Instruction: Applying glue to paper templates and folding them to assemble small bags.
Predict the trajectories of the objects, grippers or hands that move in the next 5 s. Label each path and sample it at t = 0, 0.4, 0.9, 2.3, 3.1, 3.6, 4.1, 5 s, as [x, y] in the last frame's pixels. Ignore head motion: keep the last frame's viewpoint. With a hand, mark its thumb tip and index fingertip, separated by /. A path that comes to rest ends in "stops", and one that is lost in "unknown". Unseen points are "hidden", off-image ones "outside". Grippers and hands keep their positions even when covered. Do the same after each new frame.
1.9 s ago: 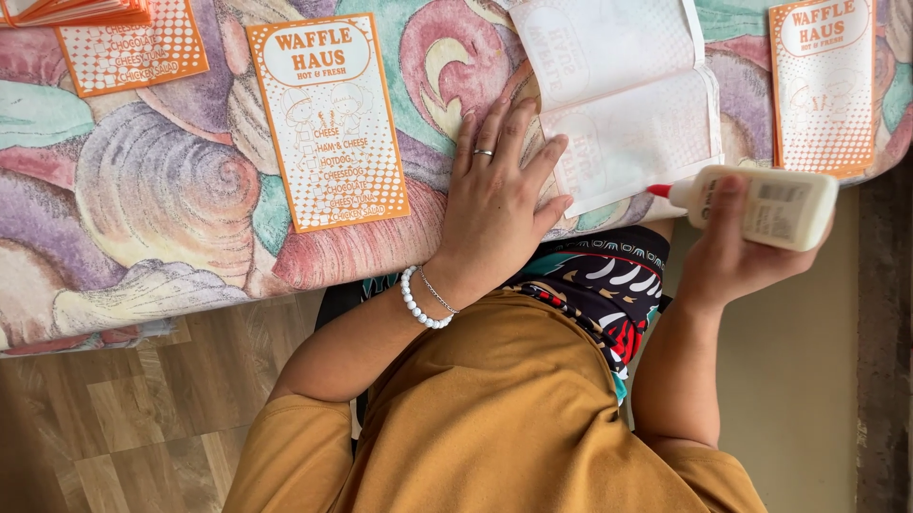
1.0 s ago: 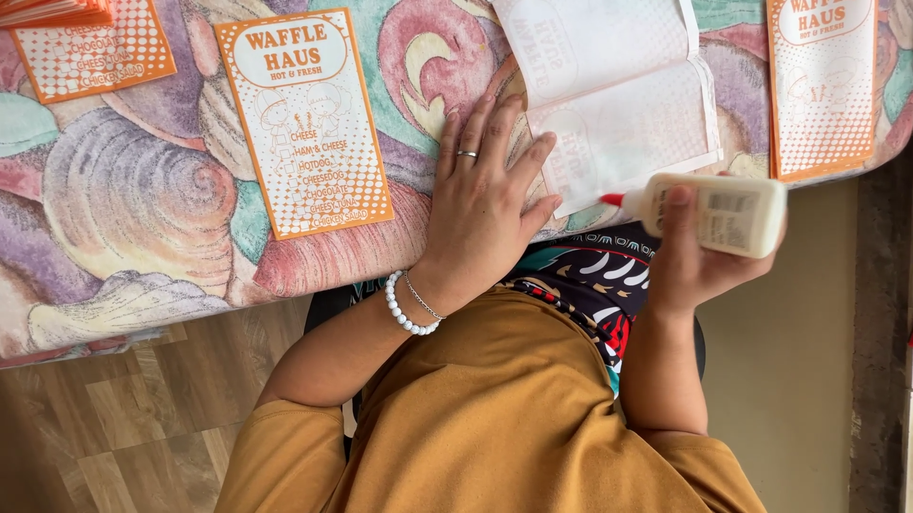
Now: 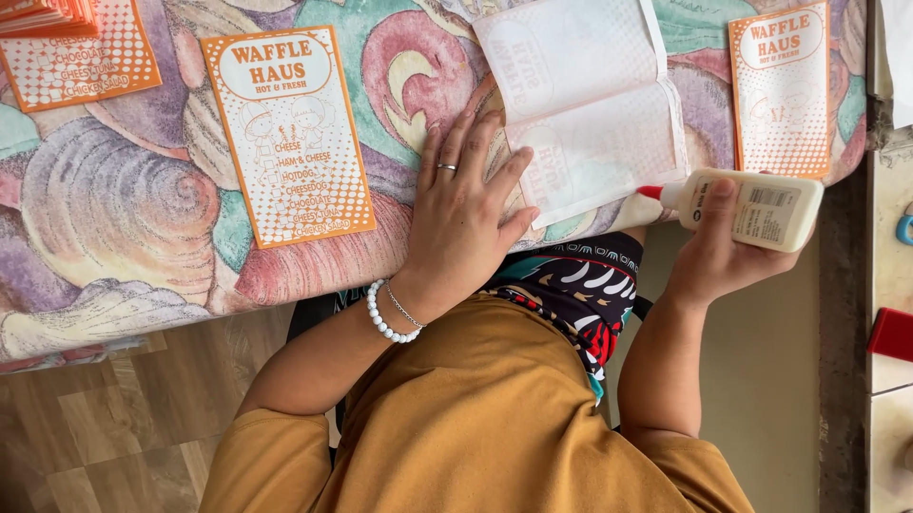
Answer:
white glue bottle with red tip: [745, 207] [790, 193] [793, 205] [892, 179] [879, 168] stops
orange and white Waffle Haus paper bag: [585, 104] [585, 104] [585, 104] [598, 95] [643, 169] [652, 212] [671, 241] [687, 268]
left hand: [532, 208]/[526, 154] [534, 209]/[528, 152] [538, 209]/[534, 151] [526, 85]/outside [630, 177]/[641, 81] [646, 245]/[640, 206] [691, 211]/[692, 191] [748, 266]/[738, 253]
right hand: [732, 179]/[781, 189] [781, 157]/[865, 149] [787, 183]/[827, 194] [909, 191]/outside [858, 283]/[912, 282] [754, 229]/[898, 183] [760, 233]/outside [751, 264]/[864, 217]

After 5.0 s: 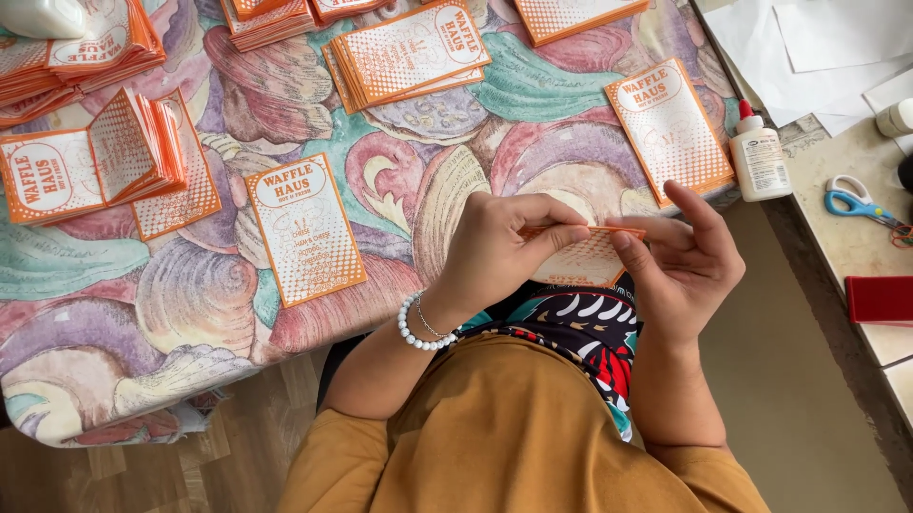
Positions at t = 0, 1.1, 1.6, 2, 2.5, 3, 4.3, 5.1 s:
orange and white Waffle Haus paper bag: [588, 256] [520, 247] [533, 222] [549, 224] [555, 223] [543, 222] [503, 203] [504, 204]
left hand: [588, 232]/[583, 226] [479, 233]/[471, 232] [453, 232]/[445, 181] [474, 211]/[471, 201] [472, 210]/[471, 202] [461, 197]/[462, 193] [489, 250]/[475, 201] [492, 245]/[476, 208]
right hand: [615, 238]/[672, 185] [623, 209]/[707, 110] [583, 227]/[625, 134] [629, 200]/[684, 144] [645, 193]/[705, 147] [625, 172]/[662, 136] [568, 183]/[558, 157] [609, 187]/[597, 167]

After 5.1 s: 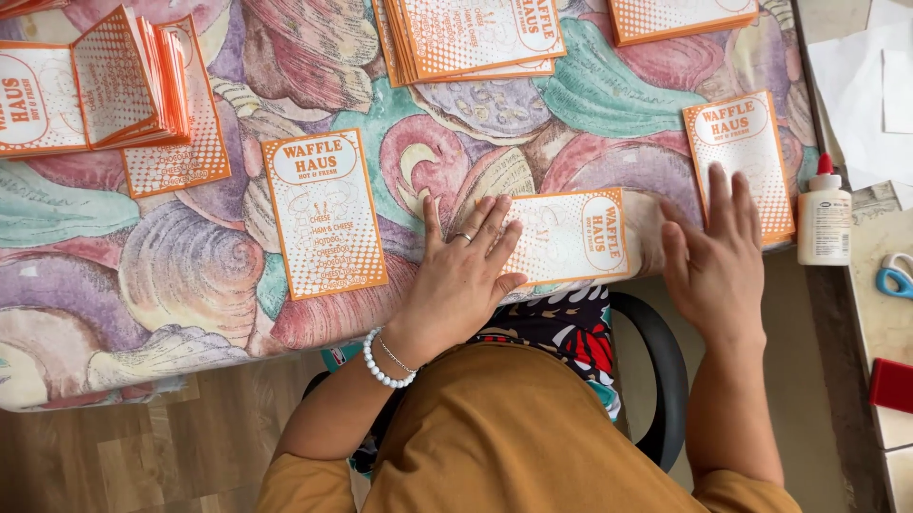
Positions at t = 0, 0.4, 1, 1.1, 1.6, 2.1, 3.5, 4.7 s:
white glue bottle with red tip: [825, 221] [825, 221] [825, 221] [825, 221] [825, 221] [825, 221] hidden [609, 270]
orange and white Waffle Haus paper bag: [556, 238] [613, 260] [748, 167] stops
orange and white Waffle Haus paper bag: [324, 214] [324, 214] [322, 212] [345, 222] [516, 182] [546, 182] [560, 179] [560, 179]
left hand: [533, 277]/[517, 227] [551, 326]/[536, 289] [360, 282]/[366, 275] [389, 275]/[389, 271] [489, 290]/[482, 270] [507, 308]/[503, 252] [497, 302]/[501, 261] [486, 296]/[495, 269]
right hand: [665, 231]/[654, 203] [633, 285]/[711, 247] [813, 193]/[886, 147] [788, 239]/[819, 218] [524, 303]/[527, 262] [567, 292]/[568, 253] unknown

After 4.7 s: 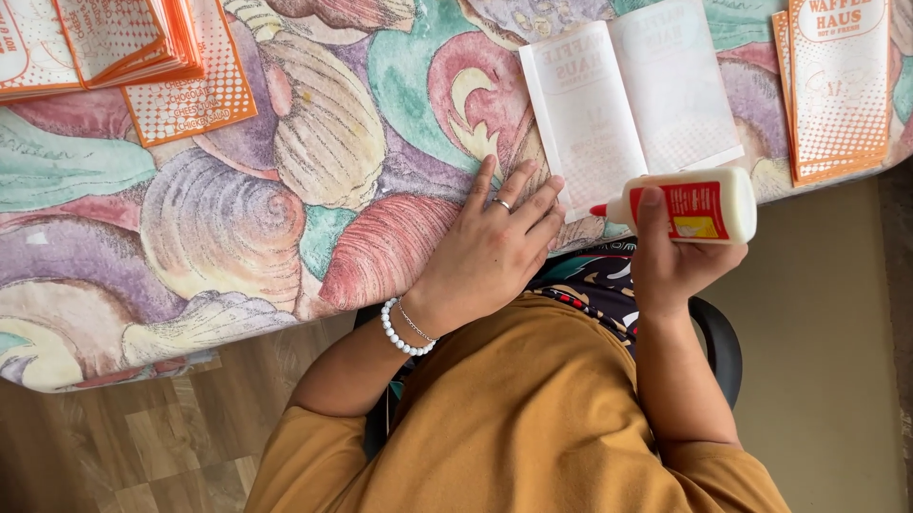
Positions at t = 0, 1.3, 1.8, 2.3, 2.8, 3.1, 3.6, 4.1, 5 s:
white glue bottle with red tip: [685, 207] [727, 201] [710, 213] [766, 195] outside [892, 255] [894, 262] [715, 210] [656, 202]
orange and white Waffle Haus paper bag: [628, 103] [628, 103] [628, 103] [628, 103] [628, 103] [636, 95] [599, 89] [609, 90] [610, 84]
left hand: [558, 239]/[563, 210] [553, 242]/[560, 214] [551, 240]/[560, 211] [553, 236]/[560, 214] [562, 192]/[601, 167] [576, 119]/[611, 87] [575, 168]/[600, 128] [554, 195]/[562, 160] [550, 187]/[562, 153]
right hand: [644, 198]/[674, 184] [708, 177]/[721, 192] [697, 184]/[712, 198] [749, 171]/[757, 185] outside/[888, 225] [874, 236]/[845, 238] [873, 241]/[854, 245] [659, 198]/[700, 195] [616, 191]/[668, 185]

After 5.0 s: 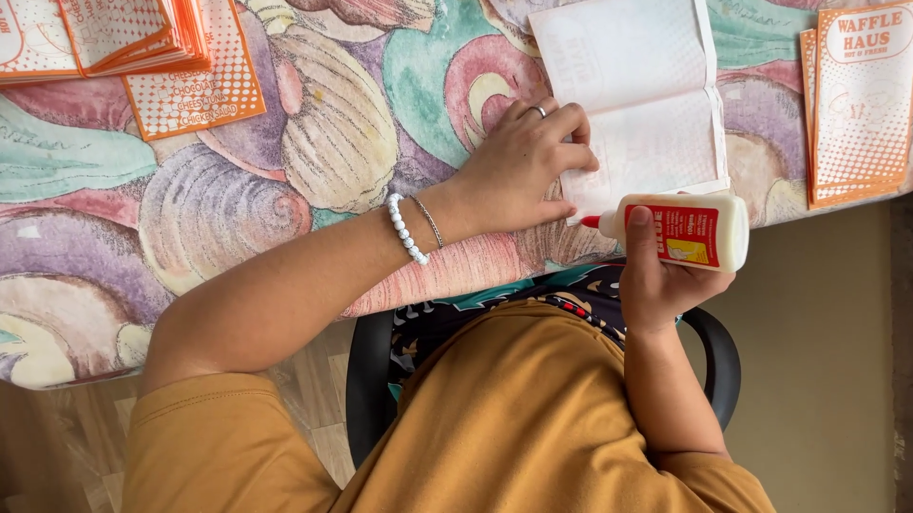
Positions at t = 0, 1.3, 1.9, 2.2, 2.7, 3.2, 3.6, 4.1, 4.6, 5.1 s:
white glue bottle with red tip: [676, 231] [753, 220] [793, 215] [734, 225] [770, 220] [816, 213] [815, 221] outside outside outside
orange and white Waffle Haus paper bag: [632, 103] [632, 103] [632, 103] [632, 103] [632, 103] [632, 103] [632, 103] [632, 103] [661, 108] [700, 184]
left hand: [566, 206]/[580, 173] [571, 212]/[587, 171] [568, 212]/[586, 174] [568, 212]/[585, 172] [568, 212]/[586, 171] [566, 208]/[587, 170] [567, 208]/[590, 169] [583, 95]/[545, 48] [578, 113]/[595, 2] [617, 153]/[709, 113]
right hand: [632, 213]/[686, 211] [720, 192]/[752, 202] [762, 188]/[796, 199] [709, 198]/[754, 202] [748, 190]/[787, 199] [789, 185]/[833, 198] [791, 195]/[843, 209] outside outside [895, 270]/outside

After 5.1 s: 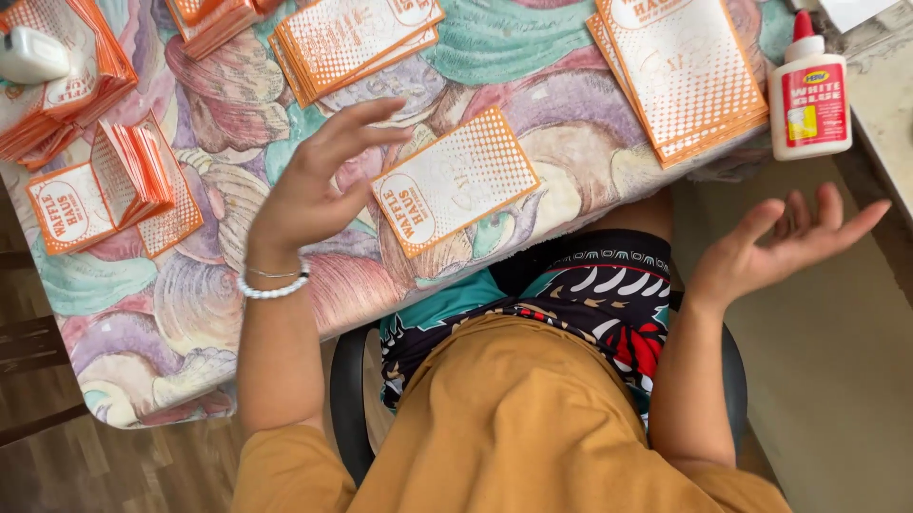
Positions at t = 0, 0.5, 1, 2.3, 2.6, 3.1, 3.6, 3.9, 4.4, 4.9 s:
orange and white Waffle Haus paper bag: [455, 181] [482, 203] [499, 257] [406, 290] [396, 312] [418, 295] [469, 262] [485, 269] [480, 269] [450, 238]
left hand: [368, 180]/[415, 130] [478, 189]/[470, 168] [451, 258]/[436, 228] [381, 300]/[381, 295] [351, 305]/[348, 301] [351, 322]/[302, 260] [365, 276]/[364, 279] [349, 295]/[347, 261] [322, 280]/[343, 264] [320, 240]/[332, 226]
right hand: [782, 198]/[876, 205] [625, 243]/[715, 213] [539, 240]/[640, 173] [393, 290]/[382, 266] [423, 269]/[387, 247] [438, 282]/[435, 195] [524, 291]/[600, 165] [544, 245]/[638, 174] [580, 240]/[684, 170] [515, 184]/[562, 113]

